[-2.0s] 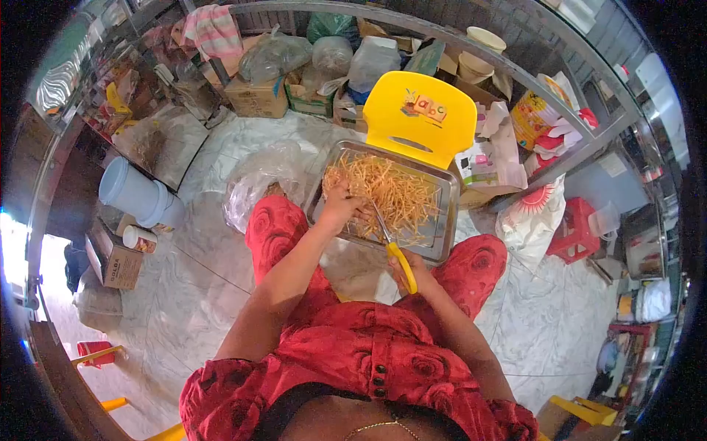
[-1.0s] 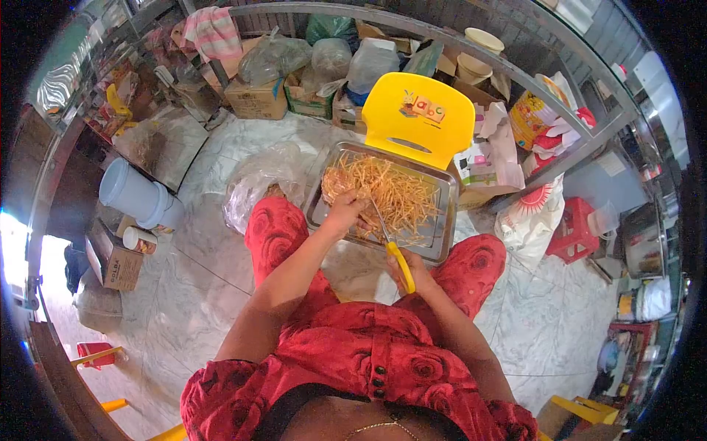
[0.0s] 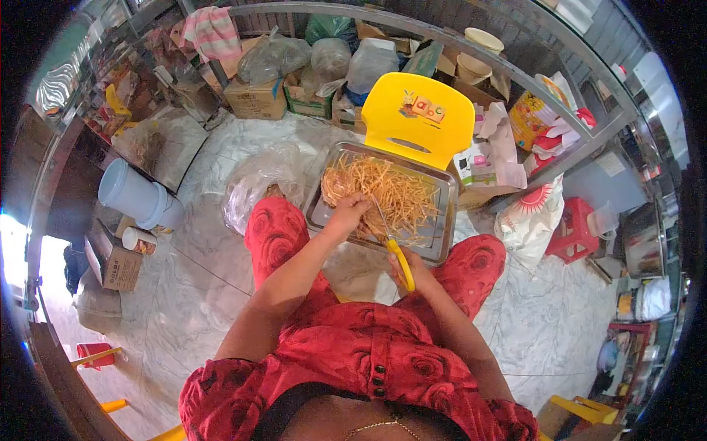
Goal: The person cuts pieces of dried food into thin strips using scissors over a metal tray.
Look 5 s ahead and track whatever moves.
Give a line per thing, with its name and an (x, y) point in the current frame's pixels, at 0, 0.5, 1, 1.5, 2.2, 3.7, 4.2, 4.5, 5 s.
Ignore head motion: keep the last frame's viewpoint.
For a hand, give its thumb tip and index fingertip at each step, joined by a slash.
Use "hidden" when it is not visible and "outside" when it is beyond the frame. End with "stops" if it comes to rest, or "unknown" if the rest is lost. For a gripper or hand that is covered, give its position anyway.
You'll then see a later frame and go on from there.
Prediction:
yellow-handled scissors: (394, 246) (394, 245) (395, 245) (397, 242) (404, 234) (410, 229) stops
right hand: (390, 255)/(392, 261) (392, 251)/(387, 256) (391, 254)/(389, 259) (391, 250)/(391, 256) (398, 244)/(405, 251) (409, 239)/(420, 241) stops

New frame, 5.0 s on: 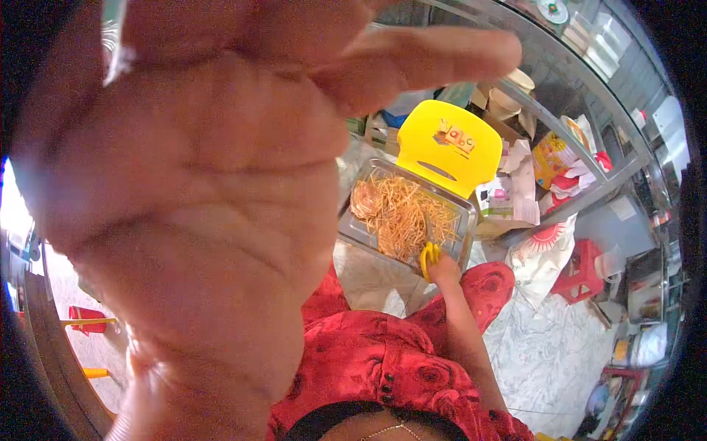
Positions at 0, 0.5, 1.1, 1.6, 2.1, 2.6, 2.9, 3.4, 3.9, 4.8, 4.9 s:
yellow-handled scissors: (430, 250) (438, 249) (449, 247) (465, 238) (464, 243) (442, 249) (425, 248) (418, 241) stops
flat piece of orange dried food: (389, 240) (389, 240) (389, 240) (389, 240) (386, 236) (391, 211) (392, 191) (394, 188) stops
right hand: (430, 260)/(438, 260) (435, 258)/(443, 258) (449, 255)/(453, 255) (447, 252)/(455, 245) (447, 262)/(457, 247) (438, 264)/(432, 252) (423, 259)/(415, 252) (416, 254)/(410, 247) (415, 254)/(411, 247) (414, 256)/(416, 257) (414, 256)/(415, 256)

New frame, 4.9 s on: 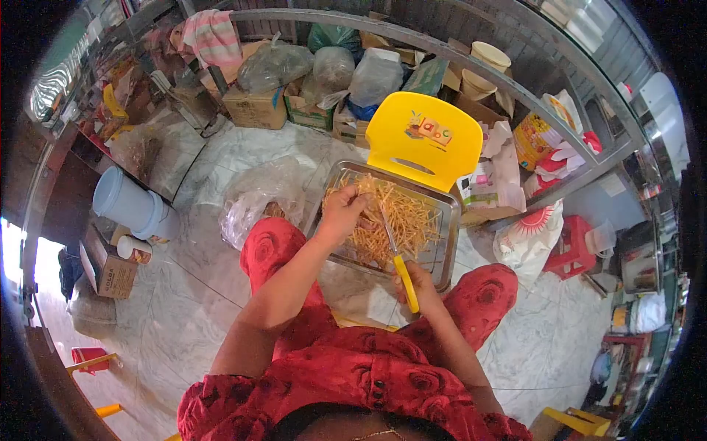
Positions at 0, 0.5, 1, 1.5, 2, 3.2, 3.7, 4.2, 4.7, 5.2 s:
flat piece of orange dried food: (369, 204) (376, 217) (381, 224) (383, 226) (388, 234) (365, 206) (369, 209) (371, 212) (375, 218) (372, 217)
left hand: (368, 198)/(367, 200) (374, 206)/(373, 213) (378, 214)/(378, 220) (381, 218)/(377, 224) (387, 226)/(387, 232) (366, 201)/(363, 202) (368, 202)/(365, 204) (370, 204)/(366, 205) (376, 211)/(370, 216) (370, 207)/(369, 211)

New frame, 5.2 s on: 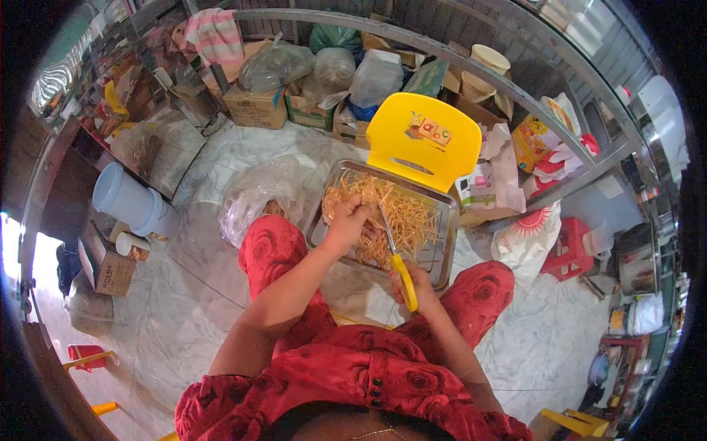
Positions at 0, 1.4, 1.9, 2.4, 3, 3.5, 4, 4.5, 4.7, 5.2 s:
flat piece of orange dried food: (372, 215) (381, 227) (386, 234) (370, 209) (360, 204) (364, 206) (367, 210) (368, 213) (372, 218) (376, 221)
left hand: (371, 205)/(370, 209) (380, 219)/(381, 224) (382, 224)/(383, 228) (369, 205)/(372, 208) (359, 194)/(358, 198) (362, 196)/(360, 203) (366, 202)/(365, 207) (368, 202)/(366, 210) (371, 207)/(369, 213) (375, 211)/(372, 218)
right hand: (392, 275)/(394, 278) (394, 268)/(390, 266) (395, 264)/(392, 265) (394, 267)/(389, 266) (389, 271)/(383, 269) (393, 272)/(386, 275) (392, 270)/(384, 270) (389, 273)/(389, 275) stops

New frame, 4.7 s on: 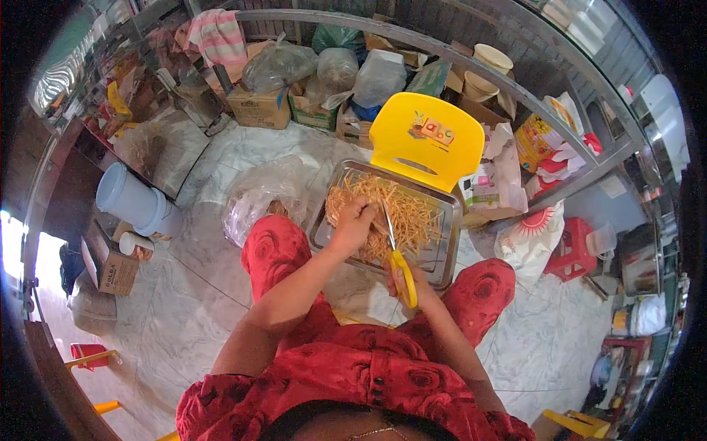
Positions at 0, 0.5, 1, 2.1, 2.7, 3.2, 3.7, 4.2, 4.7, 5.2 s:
flat piece of orange dried food: (376, 217) (379, 221) (385, 227) (386, 228) (365, 202) (368, 206) (370, 209) (374, 215) (380, 222) (382, 224)
left hand: (374, 206)/(373, 213) (378, 210)/(375, 218) (384, 217)/(382, 224) (383, 215)/(385, 218) (364, 192)/(366, 196) (368, 195)/(367, 202) (370, 197)/(369, 204) (373, 203)/(373, 210) (377, 211)/(378, 219) (378, 212)/(382, 217)

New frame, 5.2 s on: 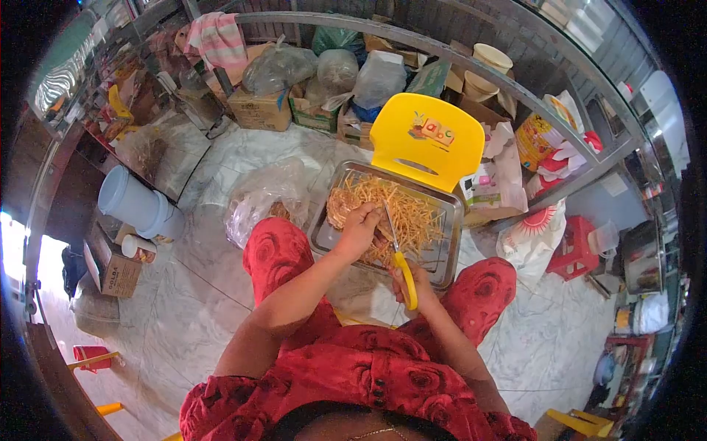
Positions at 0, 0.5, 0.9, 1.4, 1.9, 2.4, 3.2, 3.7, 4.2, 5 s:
flat piece of orange dried food: (382, 225) (390, 236) (368, 206) (369, 208) (369, 208) (369, 210) (375, 219) (382, 225) (388, 235) (367, 206)
left hand: (378, 212)/(382, 218) (389, 223)/(391, 230) (367, 196)/(372, 201) (367, 193)/(367, 202) (369, 196)/(369, 203) (369, 196)/(371, 204) (373, 203)/(375, 210) (378, 212)/(382, 219) (387, 223)/(392, 225) (363, 193)/(366, 201)

